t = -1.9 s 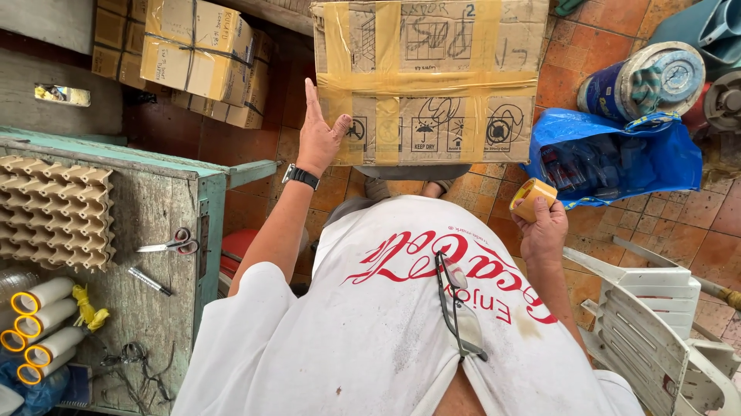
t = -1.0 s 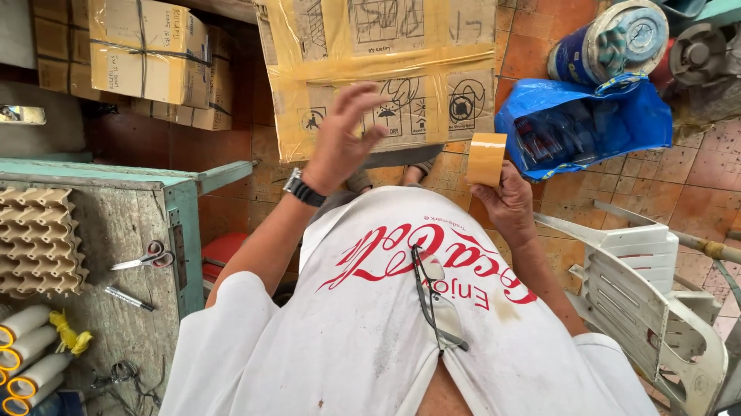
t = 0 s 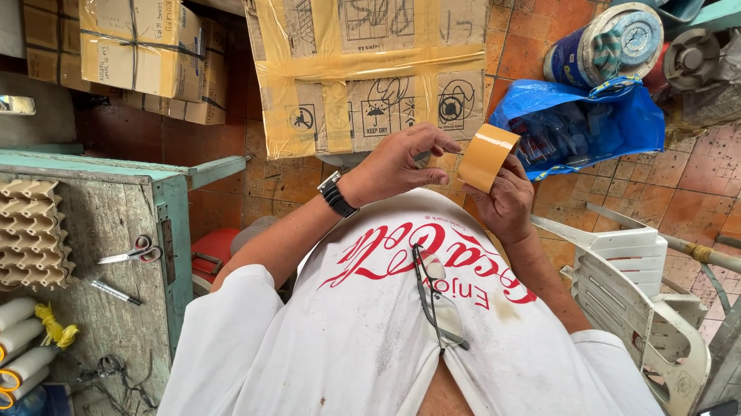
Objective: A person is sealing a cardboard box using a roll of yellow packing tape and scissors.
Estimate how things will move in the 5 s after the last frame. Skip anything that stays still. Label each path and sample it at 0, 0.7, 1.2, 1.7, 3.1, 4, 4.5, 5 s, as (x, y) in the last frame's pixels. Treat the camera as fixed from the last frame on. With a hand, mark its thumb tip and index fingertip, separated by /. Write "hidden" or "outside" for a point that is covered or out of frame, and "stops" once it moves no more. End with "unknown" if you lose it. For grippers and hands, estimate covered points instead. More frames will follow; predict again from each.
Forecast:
roll of yellow packing tape: (487, 158) (485, 144) (481, 136) (479, 134) (459, 106) (451, 104) (454, 118) (448, 138)
left hand: (451, 182)/(457, 150) (486, 163)/(487, 136) (473, 154)/(470, 137) (469, 153)/(458, 139) (450, 126)/(454, 122) (448, 137)/(444, 130) (432, 125)/(440, 129) (420, 113)/(430, 96)
right hand: (462, 186)/(471, 174) (461, 174)/(483, 176) (460, 165)/(476, 166) (459, 166)/(475, 164) (514, 101)/(505, 95) (472, 122)/(469, 115) (466, 127)/(486, 100) (447, 167)/(461, 126)

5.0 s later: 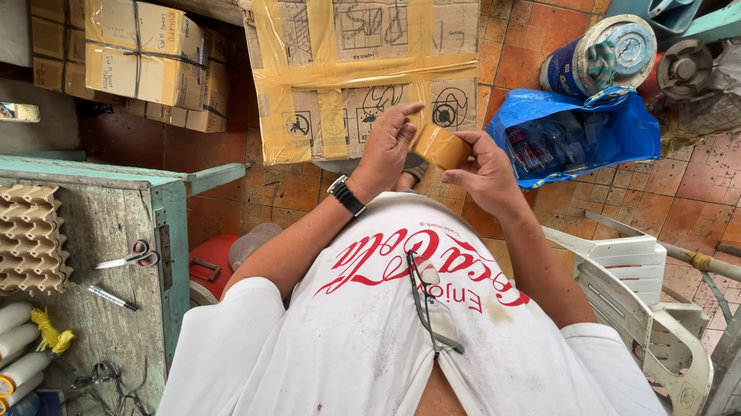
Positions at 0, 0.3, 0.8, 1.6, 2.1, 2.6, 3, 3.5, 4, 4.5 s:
roll of yellow packing tape: (441, 147) (460, 129) (461, 124) (490, 97) (502, 82) (503, 70) (496, 75) (497, 75) (498, 81) (497, 90)
left hand: (414, 122)/(423, 106) (434, 136)/(436, 125) (433, 129)/(433, 127) (459, 106)/(452, 103) (487, 102)/(473, 88) (485, 92)/(468, 81) (478, 98)/(464, 87) (488, 96)/(467, 79) (484, 102)/(472, 102) (476, 100)/(470, 93)
right hand: (441, 175)/(454, 135) (437, 159)/(465, 146) (432, 151)/(458, 151) (461, 127)/(487, 122) (475, 113)/(502, 113) (478, 94)/(499, 102) (471, 101)/(491, 107) (474, 102)/(493, 108) (475, 107)/(495, 112) (468, 119)/(492, 120)

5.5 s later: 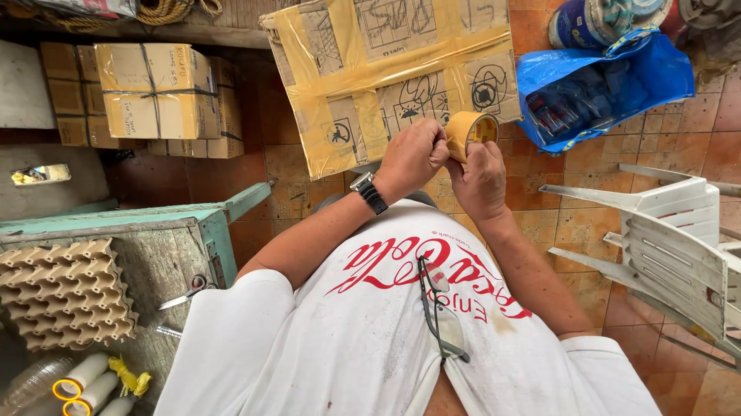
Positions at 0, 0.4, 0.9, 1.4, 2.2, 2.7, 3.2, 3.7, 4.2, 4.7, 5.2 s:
roll of yellow packing tape: (471, 134) (468, 148) (458, 157) (445, 167) (436, 166) (419, 82) (413, 59) (415, 62) (417, 68) (415, 95) (430, 151)
left hand: (442, 145)/(439, 146) (437, 146)/(435, 141) (446, 152)/(444, 151) (437, 144)/(433, 149) (410, 59)/(402, 60) outside outside outside (377, 33)/outside (375, 56)/(391, 23) (373, 49)/(390, 17)
right hand: (444, 158)/(467, 158) (440, 171)/(465, 165) (438, 181)/(457, 177) (442, 176)/(457, 188) (439, 175)/(433, 178) (431, 97)/(421, 87) (424, 73)/(416, 63) (424, 75)/(416, 64) (421, 79)/(416, 69) (416, 87)/(415, 85) (435, 138)/(439, 152)

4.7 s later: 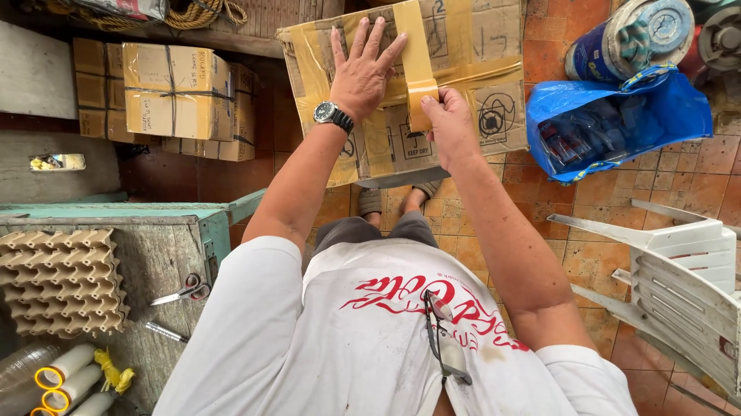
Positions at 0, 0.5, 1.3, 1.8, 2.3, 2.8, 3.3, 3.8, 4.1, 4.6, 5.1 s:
roll of yellow packing tape: (424, 106) (435, 160) (427, 194) (425, 193) (420, 188) (418, 186) (417, 191) (414, 192) (418, 191) (402, 179) (415, 177)
left hand: (387, 66)/(406, 35) (386, 60)/(405, 29) (395, 65)/(404, 32) (438, 186)/(444, 148) (445, 138)/(432, 94) (429, 141)/(417, 93) (428, 54)/(414, 14) (440, 103)/(460, 79) (427, 172)/(448, 133) (431, 173)/(441, 126) (426, 170)/(440, 128)
right hand: (426, 99)/(425, 97) (441, 151)/(444, 165) (431, 173)/(449, 202) (436, 166)/(432, 190) (432, 165)/(431, 190) (431, 164)/(431, 187) (431, 167)/(430, 192) (429, 167)/(426, 187) (433, 178)/(427, 194) (417, 180)/(423, 194) (425, 184)/(429, 192)

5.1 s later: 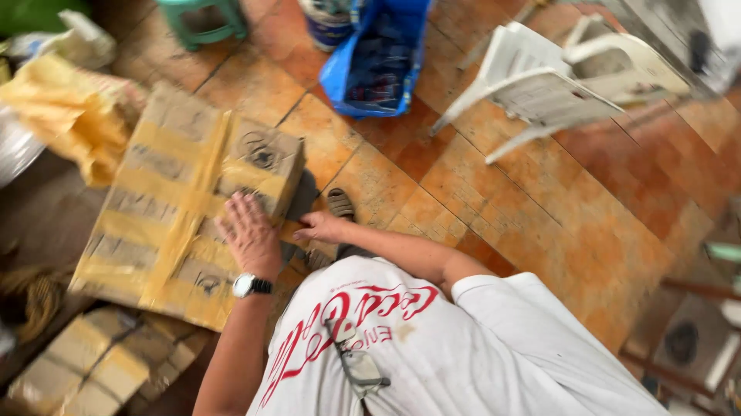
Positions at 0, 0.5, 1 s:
roll of yellow packing tape: (293, 232) (307, 221) (296, 213)
left hand: (278, 228)/(249, 199) (263, 219)/(249, 193) (283, 308)/(250, 319)
right hand: (292, 236)/(303, 235) (303, 221)/(297, 206) (328, 190)/(335, 188)

